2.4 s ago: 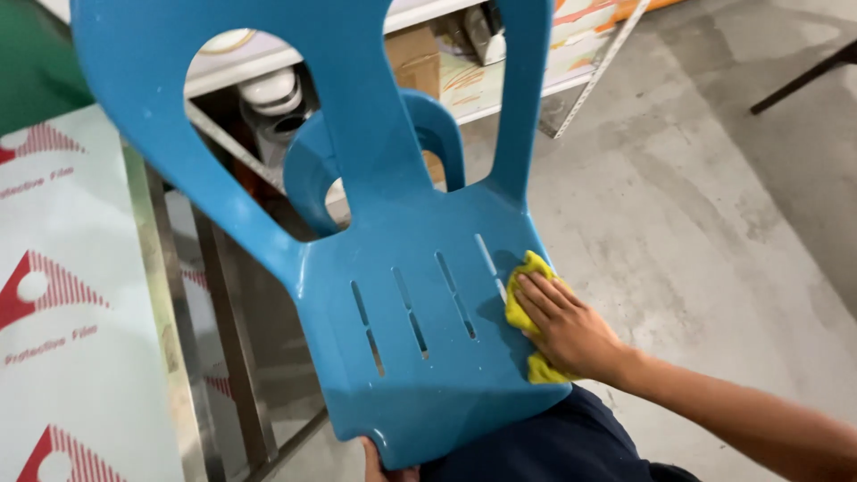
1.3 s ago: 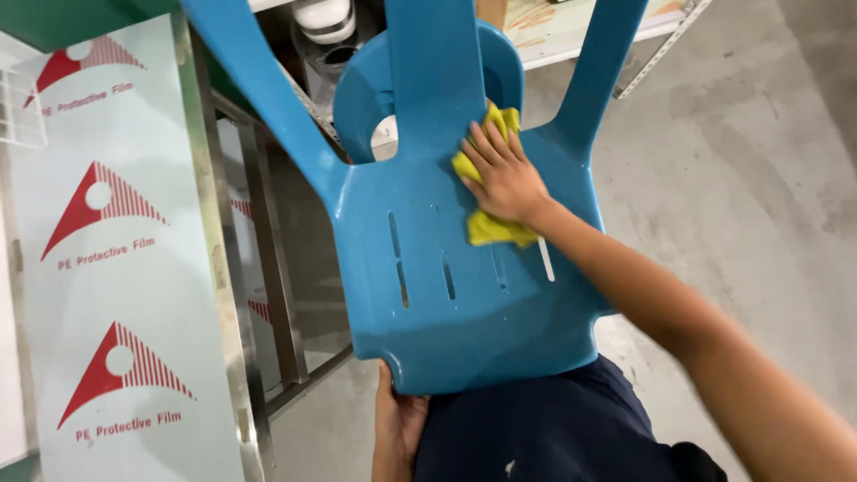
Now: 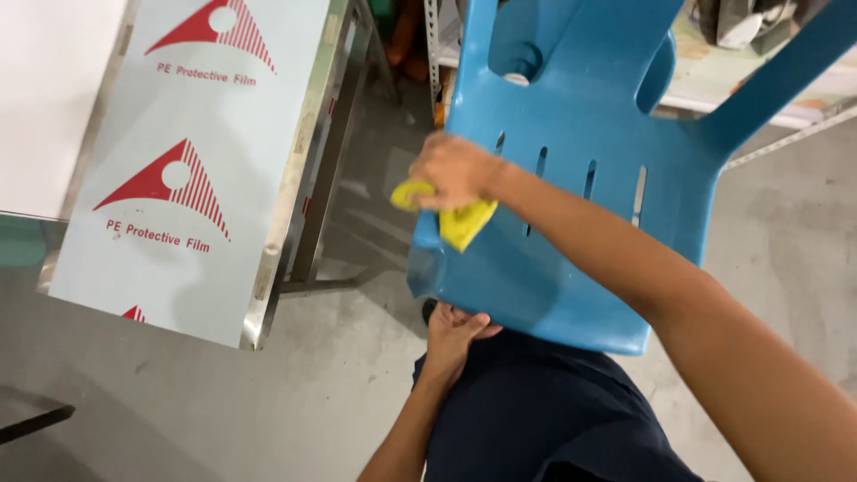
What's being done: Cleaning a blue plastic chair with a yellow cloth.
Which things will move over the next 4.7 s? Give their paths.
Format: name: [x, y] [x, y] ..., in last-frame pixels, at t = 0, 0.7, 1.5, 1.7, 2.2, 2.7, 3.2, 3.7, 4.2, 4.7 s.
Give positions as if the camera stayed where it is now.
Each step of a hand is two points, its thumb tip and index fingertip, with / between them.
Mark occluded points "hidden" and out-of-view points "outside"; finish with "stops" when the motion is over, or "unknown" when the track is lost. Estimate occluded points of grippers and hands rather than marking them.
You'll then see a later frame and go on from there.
blue plastic chair: [576, 154] [568, 149] [579, 137] [573, 127] [580, 110] [590, 105] [597, 101] [608, 100] [608, 106] [603, 114]
yellow cloth: [449, 208] [447, 228] [476, 245] [539, 262] [551, 258] [580, 258] [673, 270] [634, 262] [702, 279] [689, 307]
left hand: [490, 311]/[481, 290] [493, 307]/[485, 290] [465, 288]/[470, 273] [421, 266]/[473, 259] [436, 244]/[485, 237] [433, 234]/[481, 229] [434, 225]/[480, 221] [440, 224]/[492, 216] [457, 237]/[510, 226] [449, 242]/[503, 234]
right hand: [417, 199]/[420, 176] [414, 263]/[413, 241] [464, 300]/[441, 276] [527, 311]/[487, 292] [533, 301]/[499, 275] [537, 291]/[509, 266] [634, 289]/[616, 279] [584, 290]/[603, 257] [732, 277]/[713, 270] [727, 290]/[699, 288]

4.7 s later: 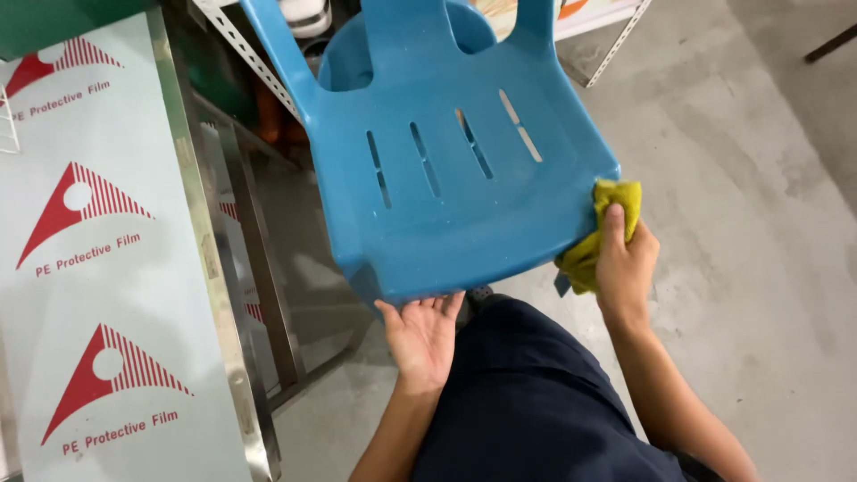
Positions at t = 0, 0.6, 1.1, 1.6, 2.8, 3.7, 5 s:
blue plastic chair: [438, 118] [439, 123] [440, 124] [438, 134] [440, 140] [435, 147] [436, 141]
yellow cloth: [603, 234] [599, 140] [598, 142] [562, 187] [477, 131] [431, 155] [423, 254]
left hand: [373, 296]/[421, 259] [388, 310]/[411, 278] [392, 313]/[411, 287] [386, 323]/[408, 295] [386, 336]/[402, 304] [386, 333]/[403, 300] [388, 326]/[406, 291]
right hand: [620, 205]/[602, 214] [591, 91]/[584, 109] [589, 106]/[580, 126] [548, 209]/[532, 161] [438, 144]/[425, 104] [398, 175]/[378, 138] [407, 284]/[364, 266]

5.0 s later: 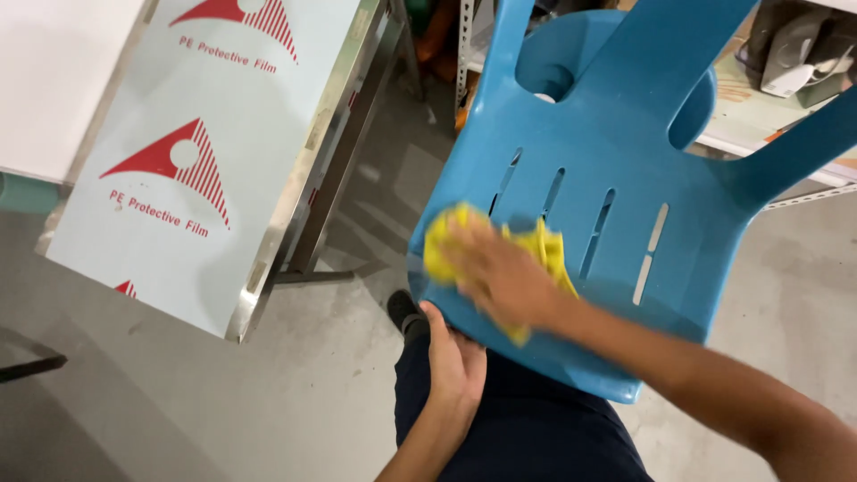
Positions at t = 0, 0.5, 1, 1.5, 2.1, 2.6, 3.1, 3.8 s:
blue plastic chair: [587, 181] [580, 173] [527, 184] [521, 185] [537, 179] [538, 172] [538, 194] [679, 464]
yellow cloth: [493, 265] [651, 164] [431, 253] [230, 204] [230, 204] [230, 204] [230, 204] hidden
left hand: [423, 305]/[454, 284] [414, 304]/[447, 285] [400, 298]/[432, 273] [397, 296]/[432, 277] [390, 285]/[420, 279] [380, 237]/[375, 256] [418, 166]/[424, 203] [582, 315]/[560, 335]
right hand: [465, 285]/[443, 243] [600, 172]/[615, 128] [409, 239]/[406, 221] [227, 165]/[239, 156] [708, 275]/[698, 276] [642, 244]/[633, 254] [682, 253]/[647, 267] outside

